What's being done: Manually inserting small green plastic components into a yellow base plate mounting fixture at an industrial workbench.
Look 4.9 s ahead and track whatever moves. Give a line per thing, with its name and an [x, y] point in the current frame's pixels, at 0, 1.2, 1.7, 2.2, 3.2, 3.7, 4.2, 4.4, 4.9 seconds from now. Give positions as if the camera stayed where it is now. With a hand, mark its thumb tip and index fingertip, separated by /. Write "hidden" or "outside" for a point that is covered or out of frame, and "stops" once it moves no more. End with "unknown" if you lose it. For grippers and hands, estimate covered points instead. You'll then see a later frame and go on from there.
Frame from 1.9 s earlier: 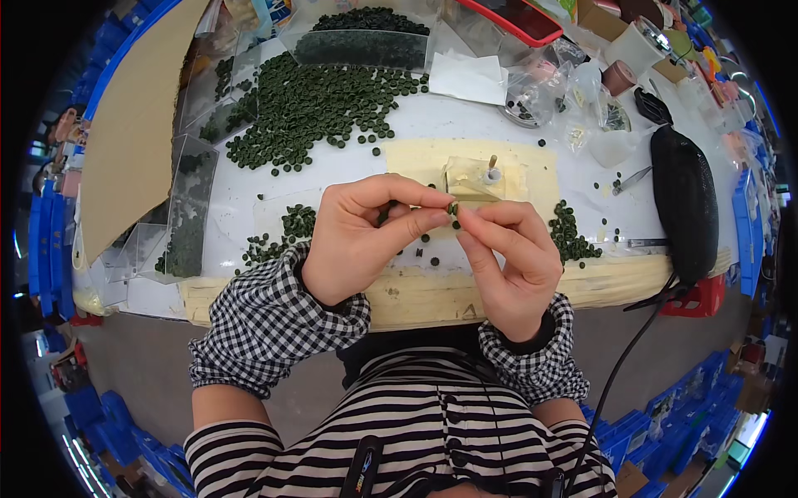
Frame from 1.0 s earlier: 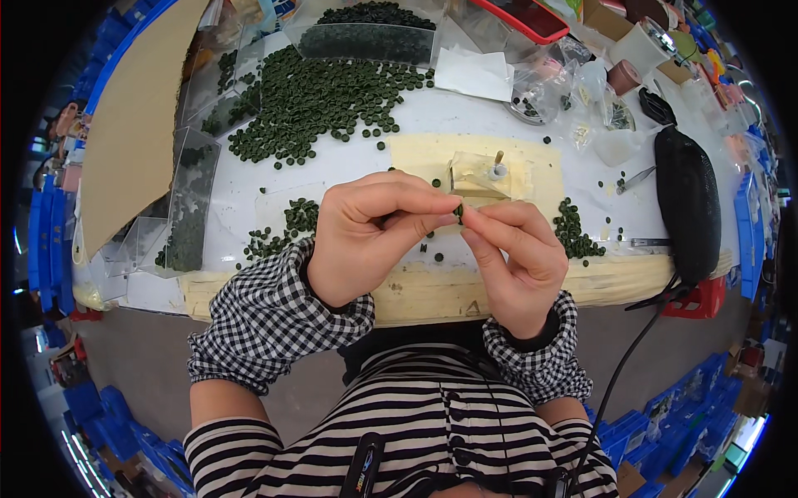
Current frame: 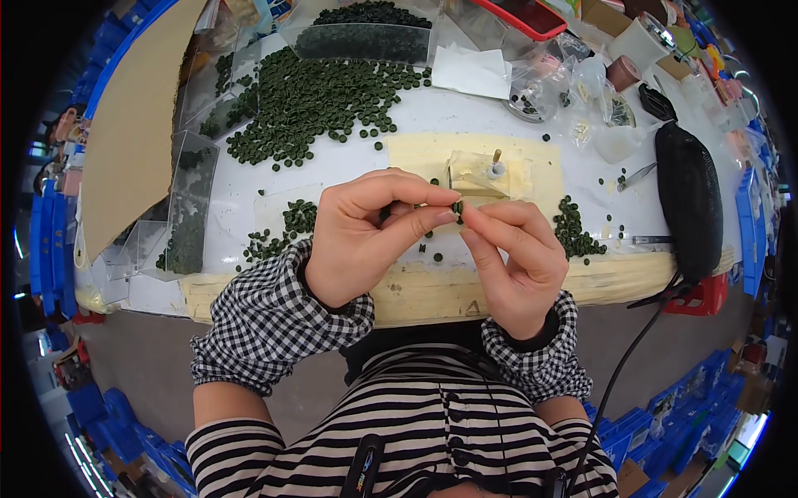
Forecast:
thin wooden glue applicator: [496, 157] [496, 157] [499, 158] [491, 180] [508, 172] stops
left hand: [434, 222]/[444, 201] [389, 151]/[418, 148] [399, 152]/[430, 148] [425, 180]/[454, 185] [430, 188]/[458, 192] [430, 191]/[451, 185] [425, 191]/[445, 183] [425, 189]/[444, 181] [431, 199]/[447, 186]
right hand: [466, 233]/[465, 203] [515, 180]/[524, 150] [513, 165]/[517, 152] [507, 184]/[511, 169] [524, 168]/[529, 162] [521, 166]/[533, 148] [580, 210]/[584, 200] [550, 219]/[553, 205] [544, 213]/[549, 211]

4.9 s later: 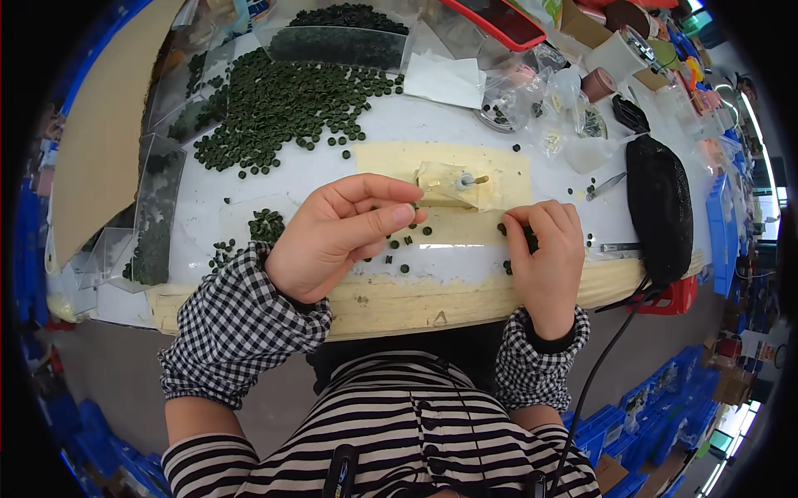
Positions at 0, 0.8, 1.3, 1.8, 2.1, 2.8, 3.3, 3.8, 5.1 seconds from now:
small green plastic disc: [414, 210] [425, 221] stops
small green plastic disc: hidden [445, 222] [439, 222] [432, 222] [426, 217] stops
left hand: [399, 209]/[416, 196] [413, 228]/[426, 212] [412, 234]/[423, 209] [412, 237]/[420, 214] [406, 231]/[414, 211] stops
right hand: [513, 223]/[518, 221] [446, 237]/[448, 220] [440, 236]/[445, 216] [439, 235]/[444, 219] [432, 240]/[435, 217] [428, 243]/[426, 215] stops

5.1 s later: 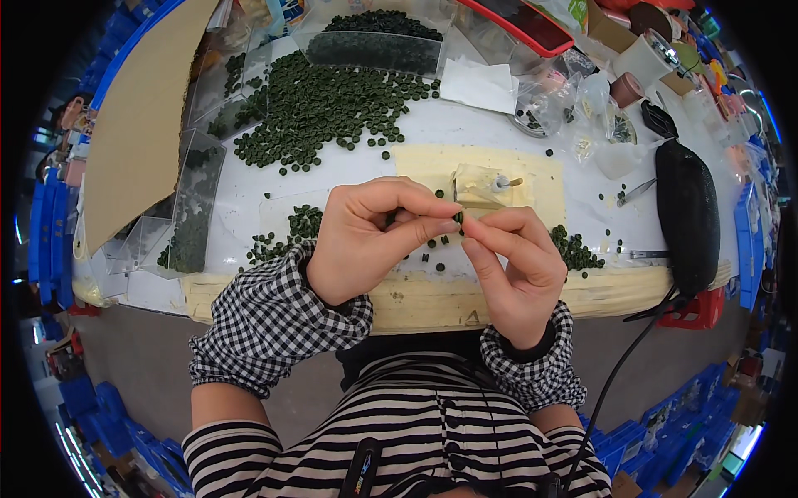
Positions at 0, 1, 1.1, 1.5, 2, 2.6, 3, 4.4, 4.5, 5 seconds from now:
small green plastic disc: [458, 218] [456, 221] [456, 221] [457, 221] [458, 213] [456, 216] [457, 218] [458, 253] stops
left hand: [440, 229]/[453, 211] [444, 233]/[452, 211] [444, 233]/[452, 211] [443, 232]/[449, 212] [441, 227]/[450, 206] [437, 227]/[449, 211] [434, 226]/[451, 211] [443, 260]/[455, 244] [443, 254]/[452, 239] [402, 171]/[419, 153]
right hand: [464, 245]/[463, 217] [470, 240]/[469, 212] [469, 240]/[468, 212] [469, 240]/[468, 212] [466, 242]/[468, 212] [463, 244]/[462, 216] [463, 246]/[462, 217] [535, 195]/[540, 175] [539, 190]/[544, 172] [544, 182]/[547, 166]

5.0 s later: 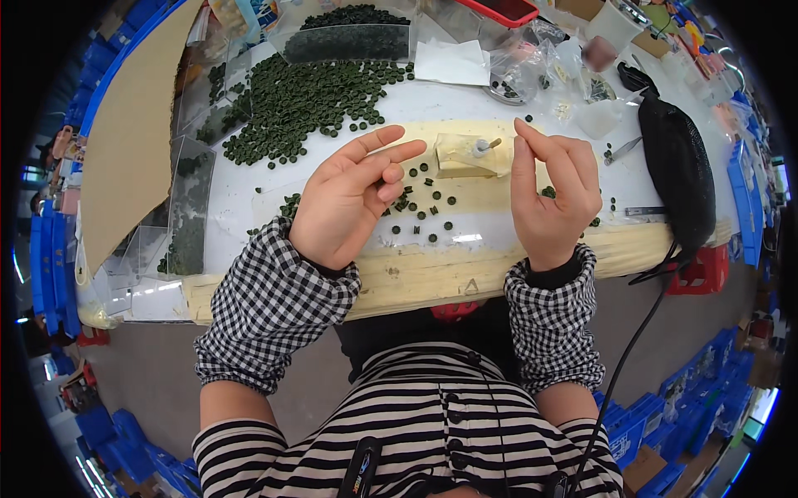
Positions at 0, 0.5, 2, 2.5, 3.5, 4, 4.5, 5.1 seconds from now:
thin wooden glue applicator: [494, 144] [494, 144] [471, 174] [509, 134] [486, 134] stops
small green plastic disc: hidden hidden hidden hidden hidden [480, 194] [457, 195] [448, 188]
left hand: [385, 149]/[399, 131] [371, 134]/[403, 131] [424, 191]/[445, 180] [423, 188]/[442, 178] [416, 184]/[434, 171] [427, 194]/[438, 178] [435, 209]/[441, 185] [432, 200]/[437, 184]
right hand: [525, 143]/[524, 125] [503, 148]/[506, 130] [493, 161]/[485, 155] [522, 133]/[530, 128] [531, 200]/[536, 194] [485, 204]/[486, 187] [461, 206]/[463, 191] [454, 211]/[454, 187]

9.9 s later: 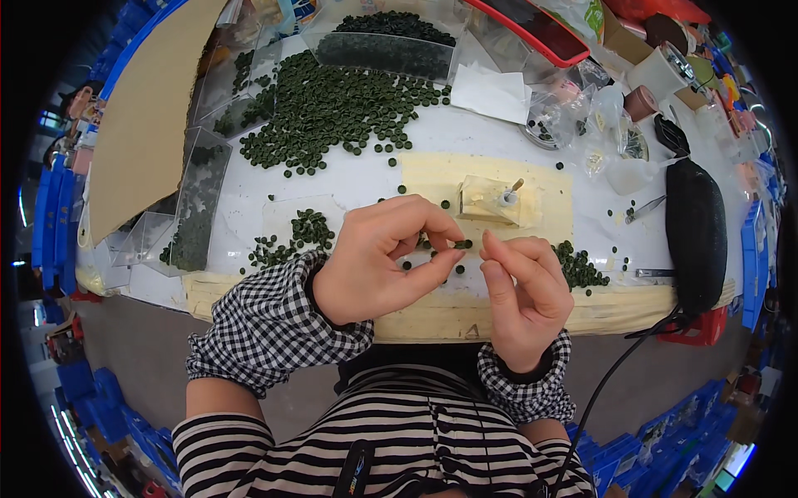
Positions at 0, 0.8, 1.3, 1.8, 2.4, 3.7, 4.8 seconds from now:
thin wooden glue applicator: [516, 187] [516, 187] [516, 187] [516, 187] [516, 187] [515, 188] [496, 221]
small green plastic disc: hidden hidden hidden [406, 200] [426, 223] [449, 211] [456, 228]
left hand: [447, 258]/[453, 237] [369, 170]/[376, 135] [376, 159]/[401, 137] [395, 168]/[426, 159] [426, 199]/[459, 177] [435, 212]/[451, 205] [439, 228]/[459, 221]
right hand: [480, 265]/[488, 234] [459, 278]/[466, 232] [489, 242]/[494, 212] [493, 224]/[497, 205] [444, 227]/[445, 216] [527, 192]/[535, 178] [531, 204]/[528, 197]

